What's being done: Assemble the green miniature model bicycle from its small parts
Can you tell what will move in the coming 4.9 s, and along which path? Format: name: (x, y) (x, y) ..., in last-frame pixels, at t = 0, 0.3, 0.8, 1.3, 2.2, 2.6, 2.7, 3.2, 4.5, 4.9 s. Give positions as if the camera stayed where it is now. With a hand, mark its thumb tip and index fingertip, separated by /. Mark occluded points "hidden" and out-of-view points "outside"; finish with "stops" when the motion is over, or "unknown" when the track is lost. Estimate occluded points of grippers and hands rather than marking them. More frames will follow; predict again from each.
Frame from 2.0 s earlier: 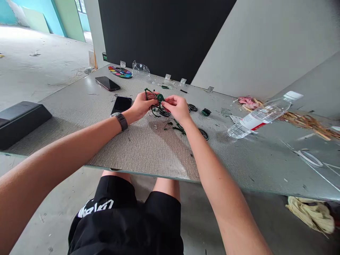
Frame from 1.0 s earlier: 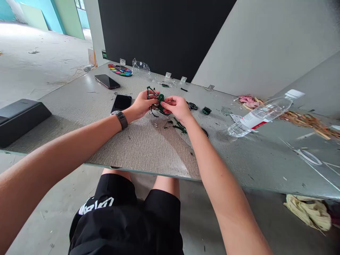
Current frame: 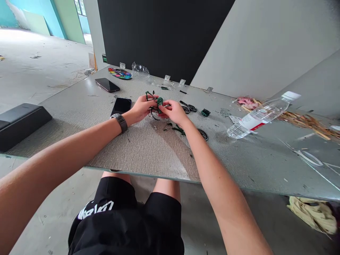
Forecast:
green miniature bicycle frame: (155, 101) (155, 100) (154, 99) (154, 100) (157, 104) (157, 105) (157, 105) (160, 107) (156, 102) (155, 101)
left hand: (158, 105)/(158, 97) (160, 104)/(159, 99) (158, 105)/(157, 99) (157, 108)/(157, 95) (156, 109)/(160, 102) (155, 110)/(161, 103) (154, 110)/(161, 104) (156, 108)/(164, 103) (160, 96)/(159, 100) (158, 96)/(157, 98)
right hand: (156, 105)/(162, 106) (157, 103)/(162, 104) (159, 99)/(163, 101) (155, 103)/(160, 105) (174, 120)/(179, 122) (174, 119)/(175, 122) (173, 112)/(175, 116) (164, 99)/(160, 107) (163, 98)/(162, 100) (168, 114)/(166, 114)

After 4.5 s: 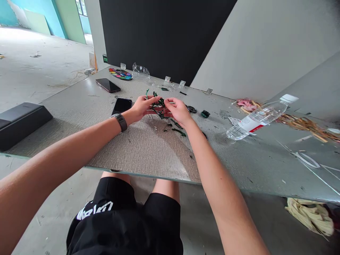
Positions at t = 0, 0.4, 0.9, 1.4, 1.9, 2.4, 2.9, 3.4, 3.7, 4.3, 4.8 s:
green miniature bicycle frame: (157, 103) (155, 102) (155, 101) (155, 102) (154, 101) (154, 101) (154, 102) (154, 101) (154, 101) (151, 98) (148, 96)
thin black miniature bicycle rack: hidden hidden hidden (172, 114) (172, 108) (173, 107) (171, 108) (178, 107) (178, 109) (174, 106) (176, 105)
left hand: (160, 97)/(160, 101) (158, 97)/(157, 99) (157, 96)/(156, 98) (158, 96)/(155, 99) (157, 96)/(155, 98) (157, 96)/(155, 98) (157, 96)/(155, 98) (158, 95)/(155, 98) (158, 95)/(155, 98) (153, 92)/(151, 95) (148, 88)/(144, 93)
right hand: (164, 99)/(162, 101) (168, 115)/(166, 115) (174, 115)/(173, 113) (175, 115)/(172, 116) (175, 111)/(173, 111) (177, 105)/(174, 103) (170, 100)/(171, 104) (182, 101)/(181, 102) (183, 108)/(183, 109) (176, 106)/(174, 109) (158, 112)/(153, 112)

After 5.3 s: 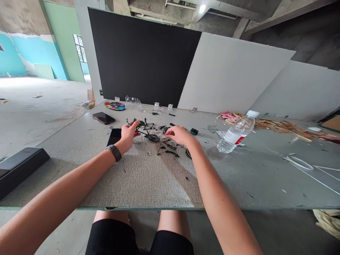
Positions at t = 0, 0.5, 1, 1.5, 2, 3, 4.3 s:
green miniature bicycle frame: (140, 126) (140, 126) (141, 126) (140, 126) (135, 120) (132, 117) (144, 130)
black spoked miniature wheel: (154, 138) (154, 138) (154, 138) (154, 138) (161, 134) (169, 141) hidden
small black-handled screwdriver: hidden hidden hidden hidden (151, 139) (151, 139) (160, 127)
left hand: (140, 120)/(137, 124) (140, 121)/(137, 125) (140, 121)/(137, 125) (139, 120)/(135, 124) (135, 114)/(132, 118) (131, 112)/(128, 116) (147, 125)/(146, 128)
right hand: (166, 136)/(165, 137) (175, 121)/(174, 122) (184, 154)/(184, 145) (164, 138)/(163, 133) (162, 129)/(160, 130) (168, 134)/(165, 136) (160, 129)/(159, 131)

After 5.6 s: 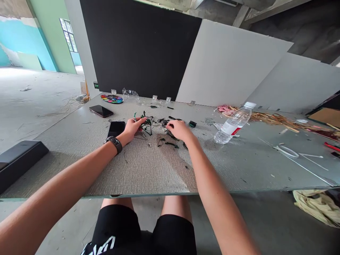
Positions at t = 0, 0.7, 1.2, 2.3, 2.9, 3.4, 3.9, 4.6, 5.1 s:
black spoked miniature wheel: (172, 133) (173, 133) (173, 134) (166, 137) stops
left hand: (147, 118)/(146, 121) (148, 118)/(145, 121) (147, 118)/(146, 121) (147, 118)/(145, 120) (141, 115)/(139, 118) (139, 114)/(137, 118) (146, 117)/(143, 121) (150, 119)/(147, 123) (150, 119)/(149, 122)
right hand: (167, 127)/(166, 129) (171, 130)/(169, 128) (170, 130)/(172, 130) (176, 136)/(176, 135) (159, 130)/(154, 127) (148, 132)/(148, 131) (157, 124)/(156, 121) (154, 123)/(154, 122) (156, 122)/(154, 120)

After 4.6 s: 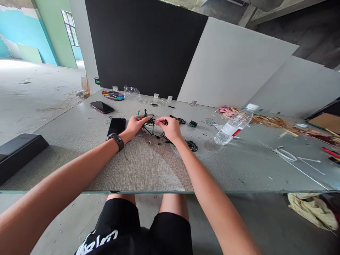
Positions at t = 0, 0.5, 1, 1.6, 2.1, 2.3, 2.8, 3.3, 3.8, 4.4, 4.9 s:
green miniature bicycle frame: (148, 120) (148, 121) (148, 121) (148, 121) (147, 121) (147, 121) (146, 119) (145, 120) (142, 118) stops
left hand: (151, 117)/(149, 121) (151, 117)/(150, 120) (151, 117)/(149, 119) (151, 117)/(149, 120) (149, 116)/(149, 117) (151, 118)/(150, 117) (152, 122)/(151, 117) (152, 123)/(150, 118) (149, 119)/(146, 115) stops
right hand: (155, 121)/(155, 120) (158, 120)/(155, 119) (155, 122)/(154, 121) (153, 123)/(154, 120) (152, 123)/(151, 122) (150, 123)/(152, 123) (150, 125)/(154, 120) (168, 110)/(160, 118) (155, 127)/(155, 130) (160, 131)/(156, 132) (160, 132)/(154, 132)

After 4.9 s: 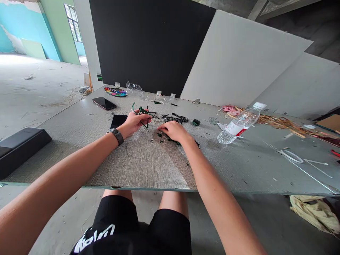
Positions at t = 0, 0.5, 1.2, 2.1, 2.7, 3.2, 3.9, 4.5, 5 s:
left hand: (150, 116)/(146, 111) (149, 115)/(146, 111) (151, 118)/(147, 112) (154, 120)/(151, 113) (154, 122)/(152, 115) (155, 124)/(154, 116) (154, 122)/(151, 114) stops
right hand: (162, 129)/(156, 130) (161, 129)/(155, 130) (161, 122)/(156, 123) (158, 119)/(153, 118) (158, 120)/(155, 120) (155, 122)/(155, 122) (158, 120)/(157, 122) (153, 125)/(155, 120) (153, 124)/(155, 122)

